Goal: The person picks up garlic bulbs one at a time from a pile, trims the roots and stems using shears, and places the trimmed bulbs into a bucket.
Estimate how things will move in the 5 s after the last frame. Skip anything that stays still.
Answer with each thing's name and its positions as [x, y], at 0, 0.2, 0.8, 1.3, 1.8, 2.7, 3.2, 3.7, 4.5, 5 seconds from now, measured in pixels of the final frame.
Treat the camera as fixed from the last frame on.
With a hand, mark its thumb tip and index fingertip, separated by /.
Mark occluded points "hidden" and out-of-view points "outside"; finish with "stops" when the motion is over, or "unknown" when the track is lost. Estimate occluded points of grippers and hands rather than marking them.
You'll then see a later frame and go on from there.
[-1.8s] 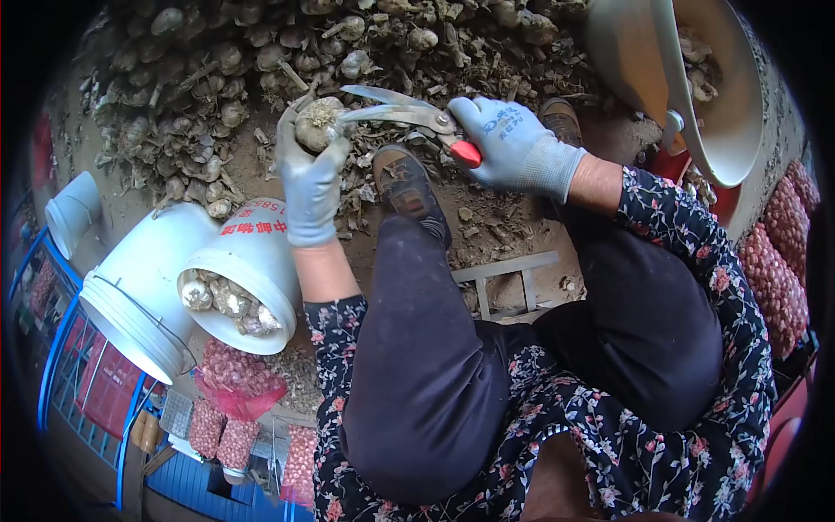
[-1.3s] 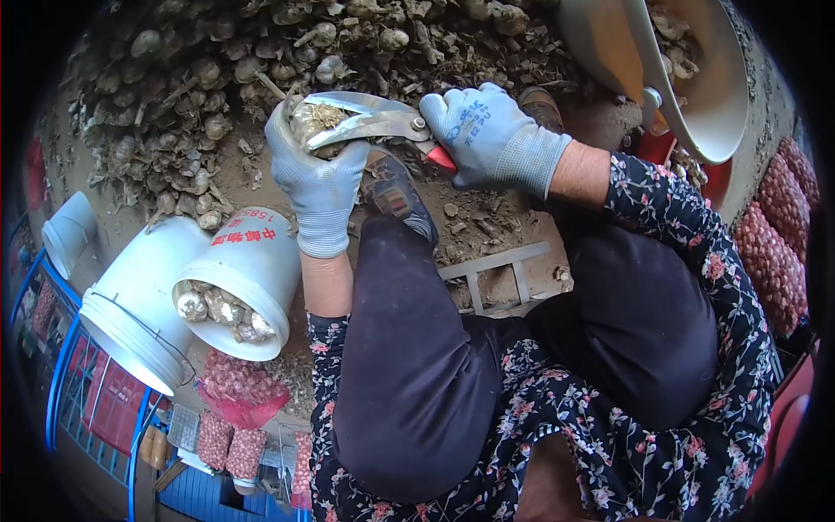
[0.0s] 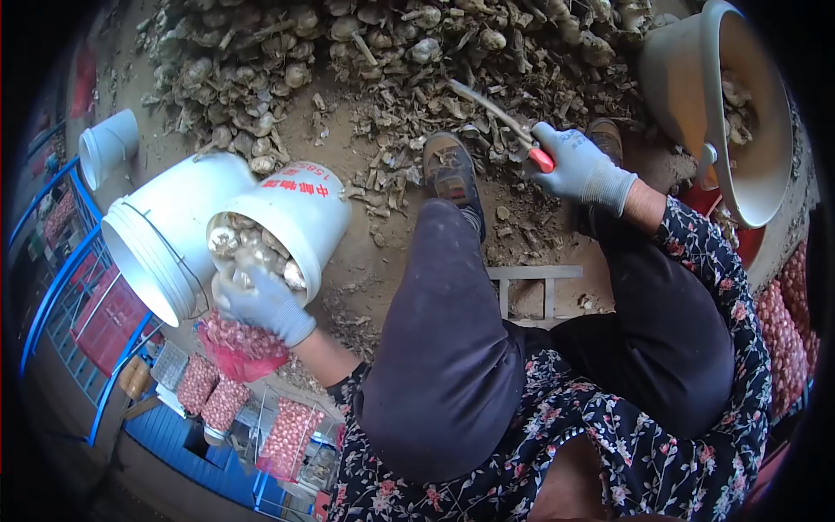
red-handled shears: [519, 134] [520, 136] [488, 139] [512, 122] [511, 136] [506, 125] [527, 130] [510, 148] [541, 129] [560, 129]
large garlic bulb with pale stem: [298, 74] [298, 74] [385, 127] [357, 129] [349, 123] [423, 100] [435, 128] [437, 156] hidden hidden
left hand: [244, 257]/[233, 265] [298, 101]/[265, 92] [383, 155]/[365, 102] [367, 125]/[350, 126] [363, 132]/[336, 113] [457, 122]/[428, 81] [458, 147]/[451, 111] [463, 179]/[452, 141] [433, 74]/[428, 47] [442, 43]/[422, 28]
right hand: [531, 168]/[544, 147] [534, 169]/[545, 146] [495, 184]/[492, 140] [511, 158]/[527, 161] [524, 168]/[531, 148] [523, 158]/[527, 120] [548, 168]/[551, 142] [535, 176]/[535, 148] [551, 164]/[563, 144] [560, 159]/[576, 145]

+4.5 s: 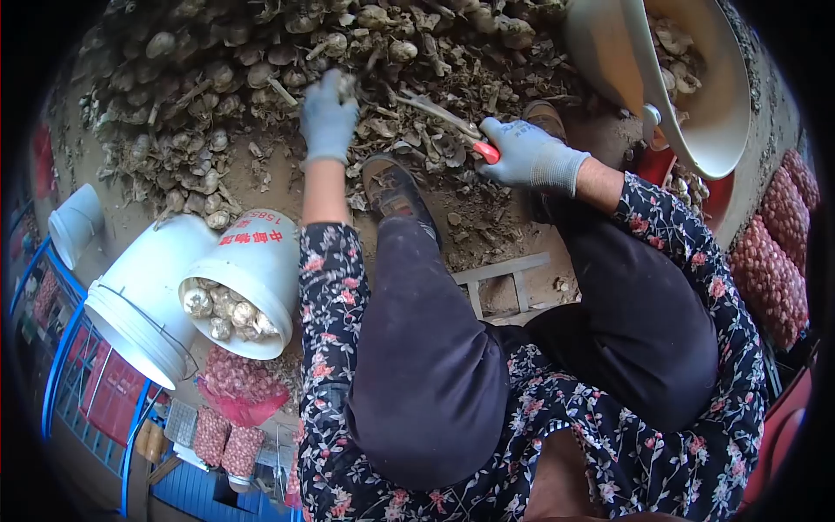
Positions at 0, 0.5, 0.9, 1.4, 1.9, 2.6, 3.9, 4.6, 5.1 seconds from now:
red-handled shears: [467, 130] [488, 125] [505, 116] [498, 117] [514, 136] [470, 162] [457, 137] [459, 139] [469, 150]
greyish-white garlic bulb: [342, 86] [331, 68] [417, 105] [415, 135] [118, 363] hidden hidden hidden hidden
left hand: [352, 99]/[341, 73] [347, 71]/[325, 61] [417, 124]/[420, 96] [408, 158]/[411, 127] [111, 362]/[110, 366] [366, 192]/[361, 172] [339, 158]/[326, 143] [340, 150]/[323, 118] [346, 161]/[334, 133]
right hand: [483, 165]/[493, 140] [494, 156]/[509, 137] [502, 147]/[520, 133] [498, 148]/[514, 135] [513, 163]/[514, 142] [500, 164]/[492, 149] [478, 158]/[475, 132] [467, 174]/[469, 144] [475, 182]/[492, 175]

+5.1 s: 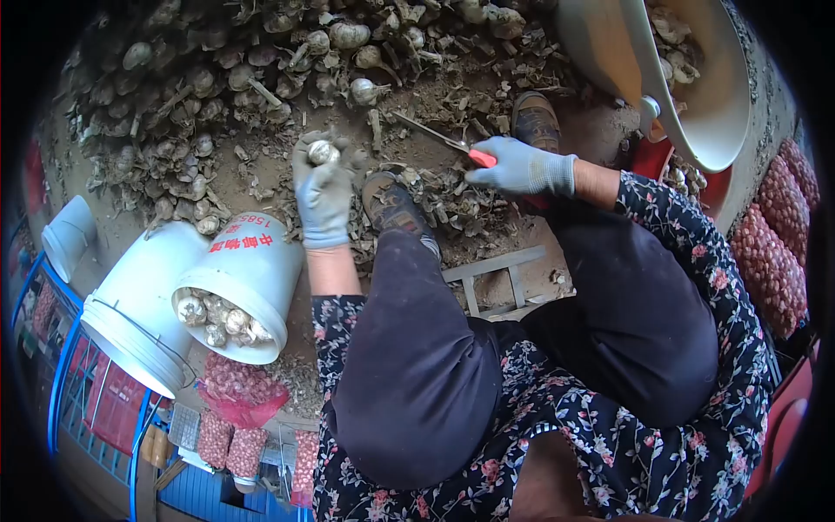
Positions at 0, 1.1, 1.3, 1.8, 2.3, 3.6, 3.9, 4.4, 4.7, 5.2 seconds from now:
red-handled shears: [459, 146] [480, 129] [495, 117] [485, 125] [487, 126] [483, 129] [492, 120] stops
small dusty garlic bulb: hidden hidden hidden hidden hidden hidden hidden [304, 67] [337, 90] [335, 119]
left hand: [332, 162]/[319, 134] [400, 76]/[391, 52] [294, 134]/[270, 109] [135, 238]/[119, 228] [353, 109]/[334, 83] [152, 247]/[144, 226] [306, 82]/[285, 66] [321, 63]/[281, 54] [333, 133]/[326, 116] [352, 127]/[327, 120]
right hand: [466, 179]/[484, 171] [489, 161]/[501, 149] [489, 147]/[497, 133] [489, 157]/[503, 141] [491, 155]/[505, 137] [490, 159]/[504, 140] [495, 149]/[509, 134] stops

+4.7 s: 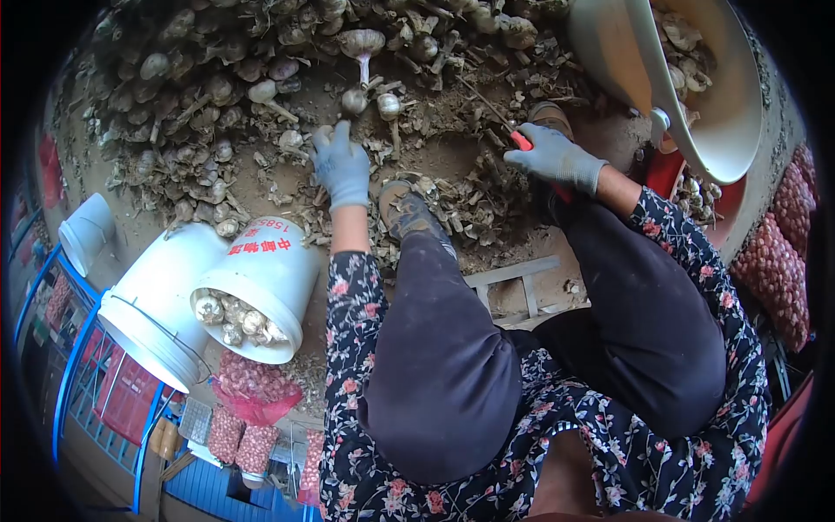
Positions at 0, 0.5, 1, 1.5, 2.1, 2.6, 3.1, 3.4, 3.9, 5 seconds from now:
red-handled shears: [508, 128] [507, 129] [518, 122] [500, 135] [500, 135] [500, 132] [500, 136] [490, 136] [513, 125] [426, 131]
small white garlic bulb: [388, 104] [388, 104] [296, 146] hidden hidden hidden hidden hidden hidden hidden
small dusty garlic bulb: [354, 100] [351, 129] [274, 158] hidden hidden hidden hidden hidden hidden hidden
white garlic bulb with long stem: [262, 91] [262, 91] [262, 91] [262, 91] [262, 93] [280, 126] [297, 158] [297, 158] [297, 158] [323, 144]
left hand: [350, 142]/[343, 125] [369, 137]/[344, 129] [303, 139]/[295, 136] [123, 327]/[116, 337] [254, 97]/[249, 100] [321, 102]/[312, 78] [187, 362]/[176, 354] [217, 214]/[197, 190] [136, 285]/[135, 290] [353, 155]/[319, 121]
right hand: [508, 158]/[523, 145] [506, 159]/[521, 143] [513, 150]/[527, 136] [499, 163]/[512, 140] [499, 164]/[512, 137] [499, 163]/[516, 148] [504, 166]/[516, 148] [497, 168]/[509, 150] [509, 154]/[517, 141] [446, 156]/[449, 116]

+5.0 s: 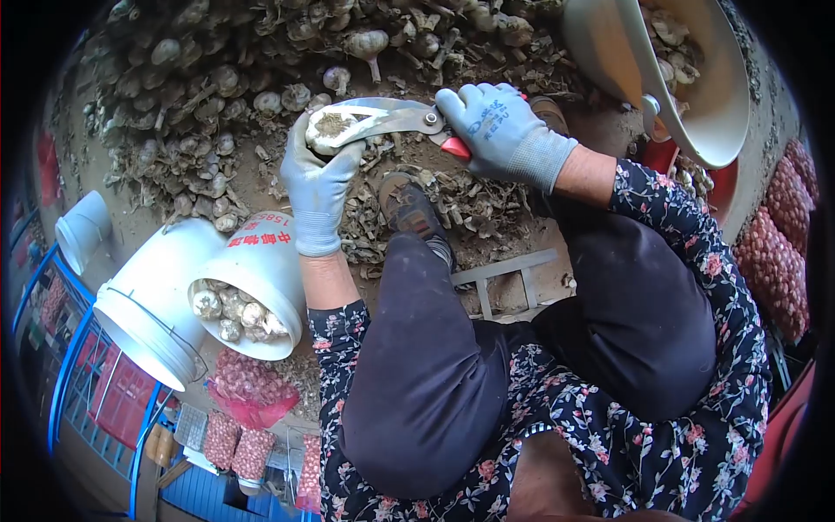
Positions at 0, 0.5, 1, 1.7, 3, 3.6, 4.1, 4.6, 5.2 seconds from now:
red-handled shears: [429, 120] [442, 132] [461, 123] [475, 138] [470, 130] [470, 131] [462, 117] [448, 130] [485, 138]
white garlic bulb with long stem: [331, 128] [350, 135] [352, 134] [346, 138] [217, 308] hidden hidden hidden hidden
purple-tinged garlic bulb: [337, 80] [337, 80] [337, 80] [337, 80] [337, 80] [350, 87] [369, 112] [371, 126] [355, 126]
left hand: [360, 140]/[327, 108] [384, 145]/[346, 113] [385, 134]/[346, 114] [368, 138]/[345, 111] [236, 283]/[212, 297] [362, 95]/[343, 87] [386, 130]/[366, 92] [402, 144]/[381, 113] [356, 130]/[359, 104]
right hand: [448, 143]/[452, 106] [462, 155]/[464, 125] [486, 150]/[483, 127] [479, 178]/[488, 156] [470, 164]/[482, 148] [477, 163]/[492, 144] [483, 142]/[484, 109] [474, 158]/[470, 119] [489, 174]/[488, 153]

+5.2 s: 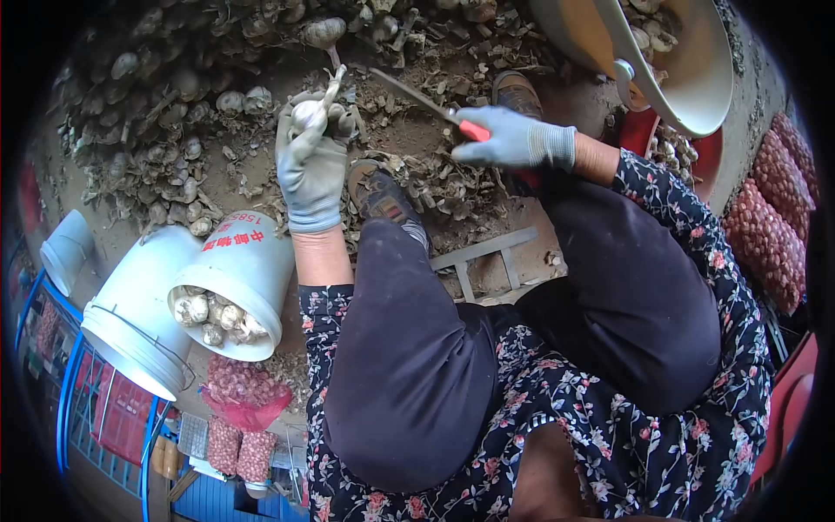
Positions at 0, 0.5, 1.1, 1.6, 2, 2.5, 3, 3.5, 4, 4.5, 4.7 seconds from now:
red-handled shears: [449, 116] [437, 114] [410, 105] [411, 105] [423, 106] [416, 118] [432, 118] [433, 117] [412, 104] [432, 101] [430, 126]
purple-tinged garlic bulb: [308, 116] [321, 143] hidden hidden hidden hidden hidden hidden hidden hidden hidden
small pale garlic bulb: [279, 108] [279, 108] [313, 118] [332, 110] [345, 114] [339, 109] hidden hidden hidden hidden hidden
rough whitish garlic bulb: [258, 99] [258, 99] [258, 99] [258, 99] [258, 99] [258, 99] [258, 99] [260, 95] [318, 116] [312, 112] [306, 114]
left hand: [309, 119]/[312, 93] [309, 142]/[314, 126] [335, 122]/[311, 104] [356, 126]/[320, 98] [361, 116]/[334, 94] [348, 110]/[341, 91] [203, 342]/[198, 344] [277, 93]/[263, 101] [350, 130]/[319, 89] [339, 113]/[316, 89] [320, 127]/[305, 92]
right hand: [455, 153]/[454, 131] [444, 152]/[460, 147] [432, 132]/[437, 104] [435, 130]/[432, 92] [452, 135]/[451, 107] [429, 156]/[428, 129] [442, 158]/[459, 151] [441, 152]/[455, 133] [436, 133]/[435, 96] [445, 136]/[452, 113] [435, 166]/[439, 132]

